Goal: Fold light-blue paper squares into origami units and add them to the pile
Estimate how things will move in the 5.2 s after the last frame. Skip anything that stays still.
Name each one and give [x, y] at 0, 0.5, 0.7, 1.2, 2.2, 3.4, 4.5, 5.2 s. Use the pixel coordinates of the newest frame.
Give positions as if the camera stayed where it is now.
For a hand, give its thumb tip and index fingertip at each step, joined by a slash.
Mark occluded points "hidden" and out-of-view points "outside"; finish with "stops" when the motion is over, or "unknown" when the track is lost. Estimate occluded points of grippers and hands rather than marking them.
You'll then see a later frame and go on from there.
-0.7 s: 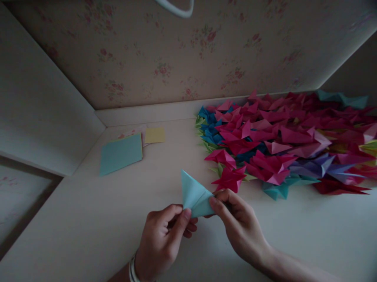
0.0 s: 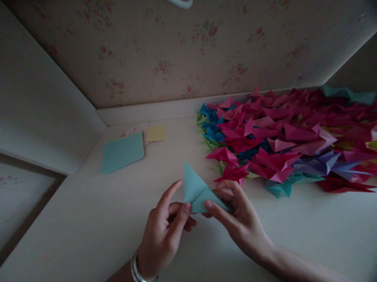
light-blue folded origami paper: [197, 193] [200, 193] [200, 192] [200, 195] [199, 203] [206, 220] [219, 235] [207, 230]
left hand: [186, 206]/[180, 182] [191, 212]/[197, 207] [191, 212]/[197, 207] [190, 213]/[196, 212] [193, 208]/[195, 218] [195, 204]/[197, 212] [202, 213]/[209, 208] [191, 203]/[196, 203]
right hand: [208, 201]/[215, 195] [212, 198]/[211, 210] [212, 199]/[217, 207] [213, 197]/[215, 198] [198, 212]/[197, 199] [213, 210]/[203, 207] [214, 219]/[201, 199] [202, 204]/[200, 211]

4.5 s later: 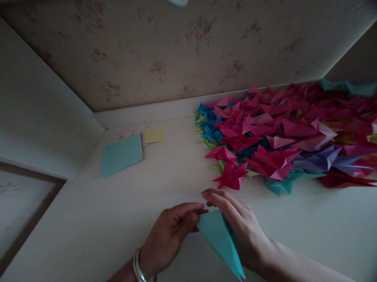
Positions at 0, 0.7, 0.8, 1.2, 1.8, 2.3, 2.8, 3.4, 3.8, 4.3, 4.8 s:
light-blue folded origami paper: [219, 237] [207, 232] [206, 228] [201, 228] [191, 226] [192, 227] [196, 213] [193, 217] [195, 210] [199, 211] [200, 217]
left hand: [201, 215]/[208, 209] [190, 205]/[195, 204] [189, 202]/[194, 200] [190, 205]/[191, 221] [186, 197]/[185, 213] [190, 199]/[193, 199] [200, 235]/[196, 201] [201, 231]/[202, 220] [198, 221]/[202, 221] [194, 213]/[204, 210] [192, 212]/[194, 196]
right hand: [214, 220]/[199, 200] [201, 205]/[200, 212] [203, 205]/[200, 212] [204, 205]/[204, 217] [201, 217]/[190, 203] [203, 216]/[198, 216] [213, 200]/[209, 206] [202, 240]/[198, 222] [205, 215]/[202, 217] [207, 200]/[207, 211] [207, 205]/[213, 215]

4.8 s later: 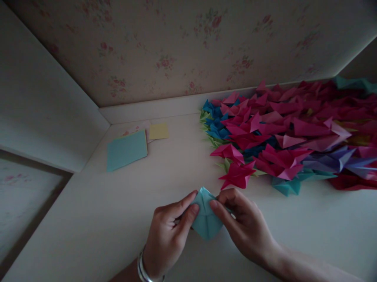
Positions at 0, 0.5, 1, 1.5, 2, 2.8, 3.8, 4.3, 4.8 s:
light-blue folded origami paper: [206, 214] [200, 216] [198, 221] [200, 230] [199, 241] [198, 241] [194, 235] [194, 232] [201, 215]
left hand: [198, 208]/[200, 193] [196, 205]/[198, 193] [203, 209]/[201, 218] [199, 207]/[194, 223] [200, 208]/[199, 222] [197, 200]/[188, 221] [193, 196]/[185, 214] [196, 199]/[196, 197] [202, 212]/[205, 219]
right hand: [213, 202]/[219, 212] [209, 206]/[205, 202] [212, 211]/[199, 195] [208, 216]/[196, 200] [197, 236]/[192, 203] [198, 228]/[189, 208] [202, 214]/[196, 203] [211, 224]/[197, 221] [211, 208]/[205, 216]

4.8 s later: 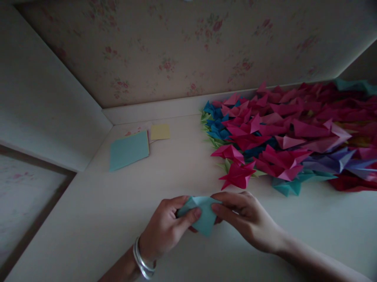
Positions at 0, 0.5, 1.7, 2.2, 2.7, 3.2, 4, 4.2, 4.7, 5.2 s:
light-blue folded origami paper: [201, 214] [205, 217] [207, 201] [205, 209] [206, 222] [209, 222] [209, 202] [208, 213] [205, 210] [204, 209]
left hand: [203, 211]/[205, 218] [198, 213]/[206, 203] [198, 205]/[204, 200] [200, 207]/[202, 220] [199, 216]/[199, 232] [205, 214]/[204, 229] [197, 205]/[202, 218] [196, 204]/[205, 221] [199, 207]/[204, 216] [201, 203]/[209, 215]
right hand: [211, 207]/[205, 214] [216, 202]/[210, 202] [205, 209]/[207, 186] [204, 219]/[201, 201] [204, 208]/[205, 216] [211, 197]/[219, 221] [212, 192]/[218, 213] [210, 199]/[214, 218] [207, 199]/[200, 208] [208, 203]/[199, 204]

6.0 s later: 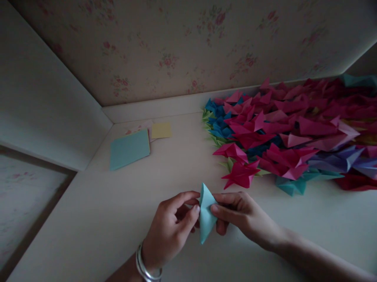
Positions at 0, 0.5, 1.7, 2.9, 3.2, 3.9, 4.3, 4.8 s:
light-blue folded origami paper: [206, 213] [201, 212] [204, 220] [207, 205] [207, 209] [214, 211] [206, 209] [210, 219]
left hand: [200, 209]/[204, 199] [201, 213]/[207, 196] [200, 200]/[201, 197] [200, 207]/[206, 205] [198, 203]/[199, 196] [199, 217]/[212, 205] [201, 205]/[211, 216] [203, 212]/[209, 209]
right hand: [210, 207]/[207, 222] [208, 209]/[209, 199] [218, 216]/[201, 212] [213, 209]/[211, 214] [213, 203]/[213, 202] [214, 195]/[211, 205] [214, 204]/[208, 213] [218, 216]/[206, 212]

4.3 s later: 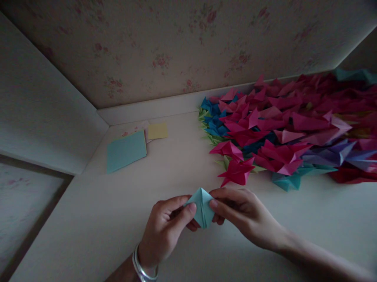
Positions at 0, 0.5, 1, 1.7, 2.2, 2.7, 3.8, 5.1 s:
light-blue folded origami paper: [202, 208] [205, 217] [205, 211] [206, 212] [206, 209] [206, 215] [202, 206] [206, 215]
left hand: [197, 204]/[207, 214] [199, 211]/[205, 208] [212, 221]/[212, 225] [197, 208]/[204, 201] [202, 208]/[207, 198] [197, 212]/[202, 203] [197, 209]/[204, 209] [202, 212]/[200, 230]
right hand: [210, 202]/[204, 212] [213, 214]/[202, 211] [207, 206]/[212, 215] [215, 202]/[207, 199] [213, 199]/[209, 200] [220, 209]/[214, 209] [207, 201]/[206, 209] [203, 205]/[207, 223]

